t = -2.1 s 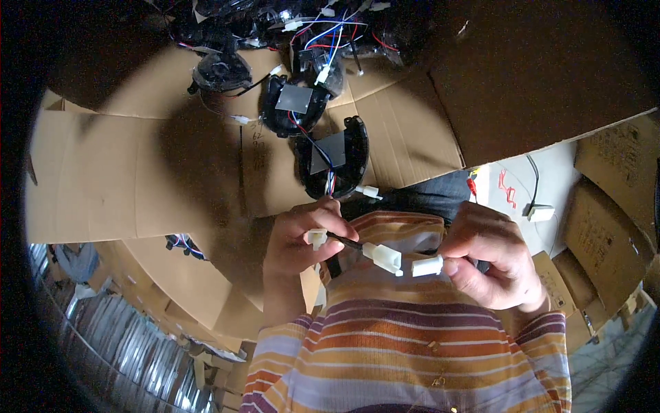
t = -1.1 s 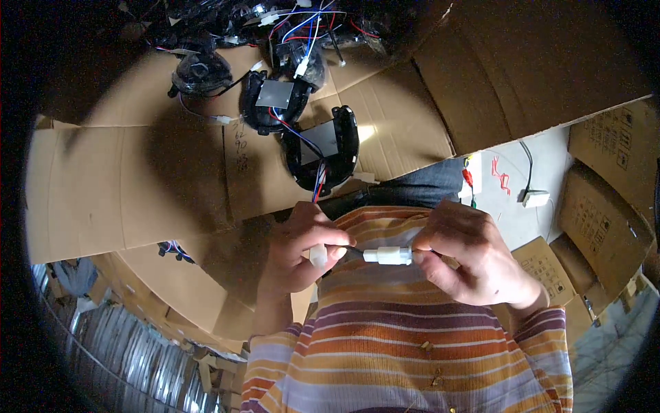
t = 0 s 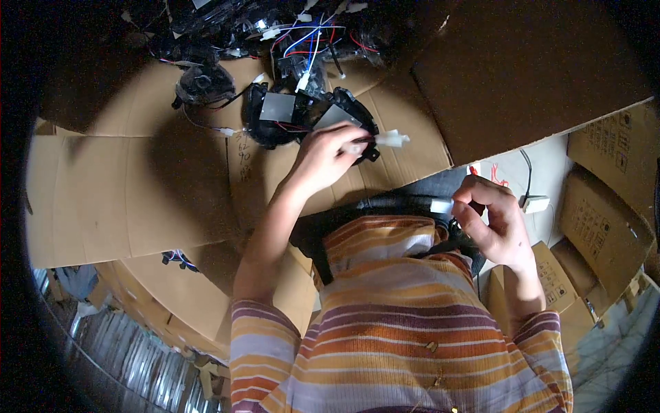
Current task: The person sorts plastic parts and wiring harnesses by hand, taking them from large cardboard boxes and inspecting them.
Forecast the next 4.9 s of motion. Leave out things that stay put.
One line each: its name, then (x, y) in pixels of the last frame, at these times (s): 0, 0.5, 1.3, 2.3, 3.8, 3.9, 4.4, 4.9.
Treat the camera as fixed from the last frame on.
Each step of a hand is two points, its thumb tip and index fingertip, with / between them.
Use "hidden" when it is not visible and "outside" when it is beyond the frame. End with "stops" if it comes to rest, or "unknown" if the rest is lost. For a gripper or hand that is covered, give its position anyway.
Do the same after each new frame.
white test plug with wires: (441, 206) (397, 249) (394, 251) (373, 190) (386, 204) (391, 196) (388, 189) (394, 191)
black lamp with wiring harness: (343, 117) (354, 166) (355, 161) (351, 145) (350, 135) stops
black lamp with wiring harness: (277, 112) (303, 136) (335, 132) (331, 101) (328, 102) (328, 103) (331, 113) (327, 113)
left hand: (359, 153)/(363, 143) (345, 252)/(345, 249) (351, 260)/(358, 247) (292, 171)/(283, 162) (336, 169)/(343, 154) (338, 167)/(342, 156) (341, 191)/(348, 183) (344, 201)/(347, 191)
right hand: (458, 214)/(457, 211) (417, 250)/(415, 244) (413, 257)/(414, 248) (390, 188)/(384, 188) (403, 204)/(400, 205) (405, 197)/(402, 198) (404, 188)/(403, 189) (414, 187)/(411, 190)

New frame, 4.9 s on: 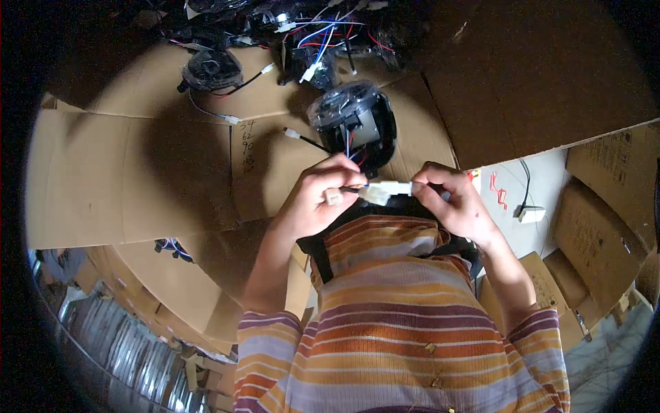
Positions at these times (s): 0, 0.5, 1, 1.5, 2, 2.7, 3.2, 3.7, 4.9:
white test plug with wires: (403, 189) (414, 196) (403, 201) (413, 199) (421, 188) (419, 188) (418, 185) (465, 177) (417, 220)
black lamp with wiring harness: (343, 106) (149, 299) (157, 251) stops
black lamp with wiring harness: hidden hidden hidden hidden hidden hidden hidden (410, 186) (353, 179)
black lamp with wiring harness: hidden hidden hidden hidden hidden hidden hidden (392, 114) (353, 133)
left hand: (353, 195)/(358, 185) (117, 371)/(111, 366) (142, 264)/(133, 264) (335, 55)/(317, 29) (322, 46)/(296, 32) (326, 46)/(313, 36) (339, 54)/(329, 53) (360, 178)/(340, 161) (305, 191)/(304, 183)
right hand: (424, 186)/(420, 189) (429, 197)/(426, 201) (421, 204)/(419, 201) (429, 201)/(426, 198) (437, 192)/(433, 189) (437, 190)/(434, 189) (434, 189)/(431, 187) (478, 181)/(474, 183) (436, 224)/(433, 220)

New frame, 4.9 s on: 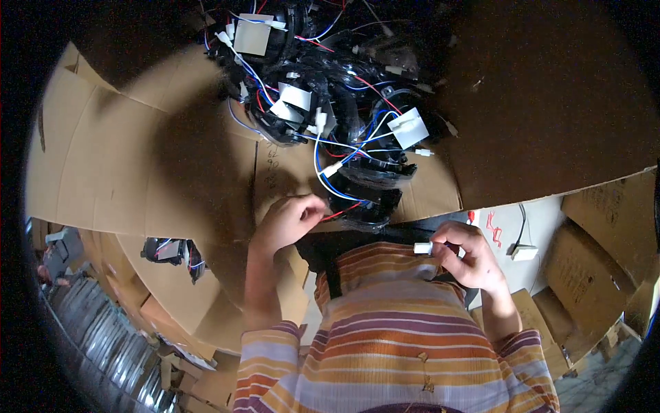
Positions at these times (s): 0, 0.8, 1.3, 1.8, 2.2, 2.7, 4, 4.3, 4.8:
white test plug with wires: (423, 249) (421, 245) (406, 265) (398, 262) (407, 240) (421, 264) (420, 248) (439, 249) (418, 265)
black lamp with wiring harness: (366, 208) (368, 201) (333, 188) (351, 201) (348, 195) (346, 192) (350, 194) (244, 260) (192, 259)
left hand: (322, 214)/(321, 206) (346, 176)/(346, 179) (339, 228)/(350, 224) (354, 253)/(359, 258) (358, 244)/(366, 225) (359, 250)/(375, 230) (350, 248)/(357, 246) (142, 356)/(139, 348) (144, 277)/(143, 276)
right hand: (438, 253)/(437, 250) (436, 246)/(433, 244) (421, 268)/(419, 262) (417, 265)/(416, 262) (426, 242)/(422, 236) (437, 264)/(434, 256) (431, 249)/(436, 243) (448, 252)/(451, 246) (433, 263)/(436, 259)

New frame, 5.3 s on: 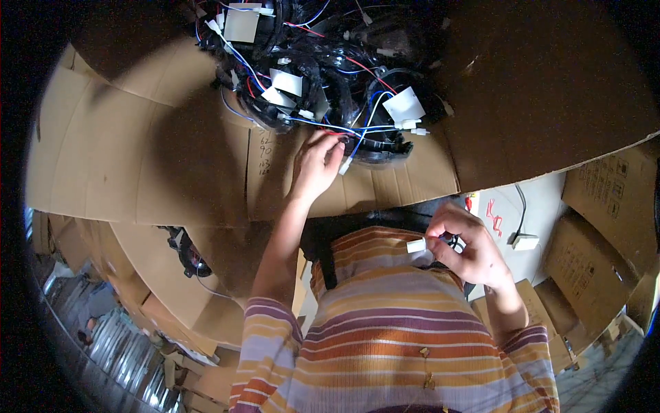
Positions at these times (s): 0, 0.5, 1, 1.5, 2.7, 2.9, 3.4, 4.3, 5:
white test plug with wires: (416, 246) (415, 238) (410, 246) (397, 263) (422, 213) (431, 235) (435, 240) (434, 203) (430, 219)
black lamp with wiring harness: (376, 147) (378, 156) (358, 182) (323, 176) (343, 172) (347, 172) (353, 175) (350, 176) (146, 261)
left hand: (343, 149)/(342, 143) (365, 178)/(364, 164) (362, 169)/(358, 155) (358, 210)/(364, 181) (360, 201)/(364, 179) (349, 217)/(359, 201) (341, 220)/(351, 217) (362, 205)/(365, 203) (103, 333)/(99, 323)
right hand: (433, 244)/(434, 240) (429, 239)/(430, 234) (425, 246)/(423, 243) (414, 265)/(412, 259) (431, 221)/(433, 216) (446, 239)/(447, 233) (449, 241)/(449, 238) (447, 211)/(453, 211) (445, 223)/(446, 217)

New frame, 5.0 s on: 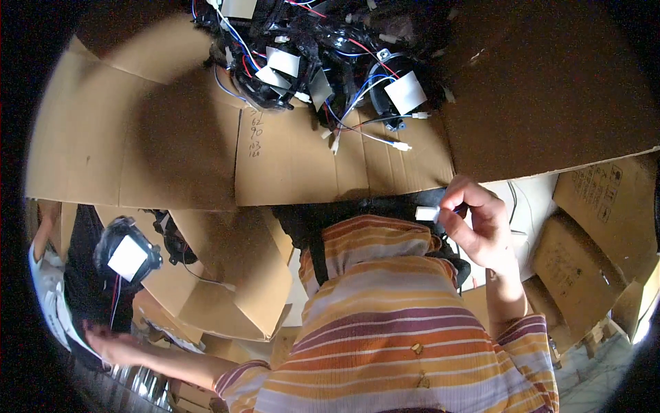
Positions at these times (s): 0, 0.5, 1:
left hand: (90, 333)/(85, 322) (171, 214)/(150, 209) (383, 123)/(381, 130)

